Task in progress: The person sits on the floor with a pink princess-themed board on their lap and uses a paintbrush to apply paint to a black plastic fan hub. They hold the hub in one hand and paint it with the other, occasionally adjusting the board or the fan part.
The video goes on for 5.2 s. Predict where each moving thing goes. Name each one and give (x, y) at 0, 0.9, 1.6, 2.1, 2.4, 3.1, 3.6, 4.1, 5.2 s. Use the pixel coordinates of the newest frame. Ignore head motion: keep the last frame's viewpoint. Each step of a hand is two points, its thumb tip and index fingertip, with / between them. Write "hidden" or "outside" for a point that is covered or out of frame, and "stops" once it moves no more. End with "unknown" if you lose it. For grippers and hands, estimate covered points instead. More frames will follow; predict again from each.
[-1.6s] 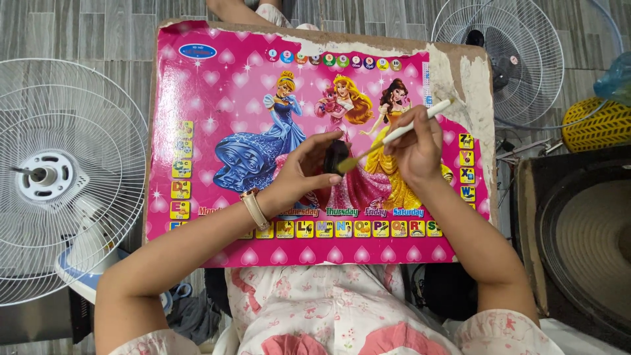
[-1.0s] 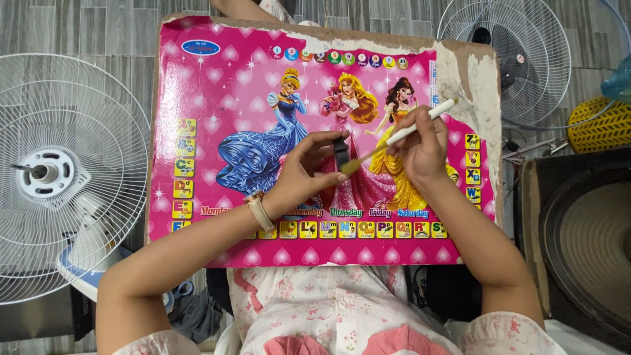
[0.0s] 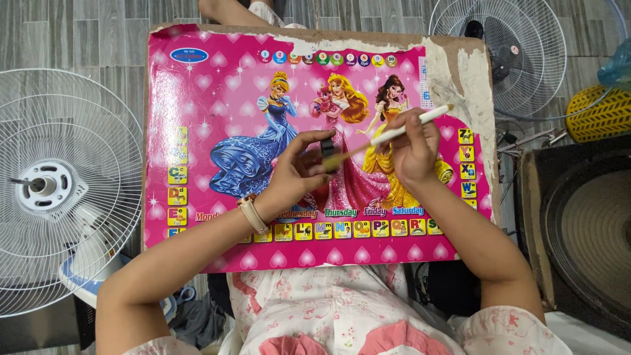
white-handled paintbrush: (389, 135) (390, 126) (388, 133) (394, 119) (392, 135) (390, 137) (391, 129) (388, 135) (399, 128)
left hand: (334, 181)/(328, 137) (335, 172)/(318, 117) (331, 176)/(325, 126) (338, 179)/(330, 126) (335, 175)/(331, 130) (331, 172)/(325, 122) (341, 186)/(343, 138) (342, 185)/(332, 139) (339, 176)/(330, 128)
right hand: (417, 115)/(398, 124) (421, 109)/(402, 116) (413, 119)/(396, 127) (427, 106)/(409, 111) (421, 115)/(403, 123) (419, 114)/(400, 125) (421, 110)/(405, 119) (415, 121)/(398, 130) (433, 110)/(412, 120)

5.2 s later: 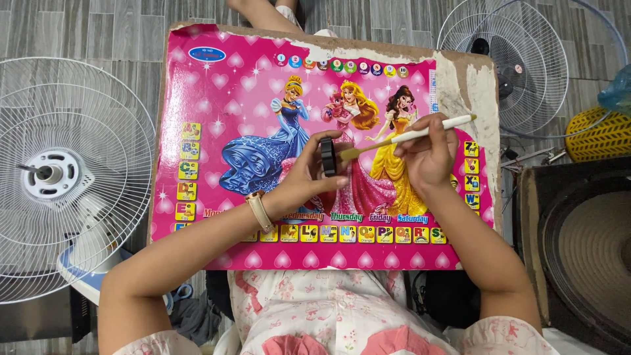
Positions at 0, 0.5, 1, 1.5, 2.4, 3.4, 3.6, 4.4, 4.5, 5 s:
black plastic fan hub: (328, 157) (332, 158) (333, 161) (334, 163) (340, 171) (338, 172) (335, 167) (341, 179) stops
white-handled paintbrush: (406, 136) (401, 147) (399, 150) (402, 152) (403, 145) (405, 142) (408, 138) (402, 139) (409, 145) (406, 150)
left hand: (347, 180)/(340, 132) (347, 183)/(340, 133) (348, 184)/(345, 136) (349, 188)/(345, 137) (341, 193)/(351, 142) (347, 196)/(347, 154) (347, 195)/(349, 149) (337, 197)/(353, 154) (336, 198)/(354, 159) (335, 196)/(356, 159)
right hand: (441, 120)/(420, 129) (426, 127)/(409, 137) (425, 128)/(410, 139) (425, 127)/(411, 141) (426, 117)/(411, 132) (427, 115)/(414, 132) (435, 116)/(418, 130) (432, 120)/(414, 131) (436, 120)/(418, 132) (427, 123)/(414, 138)

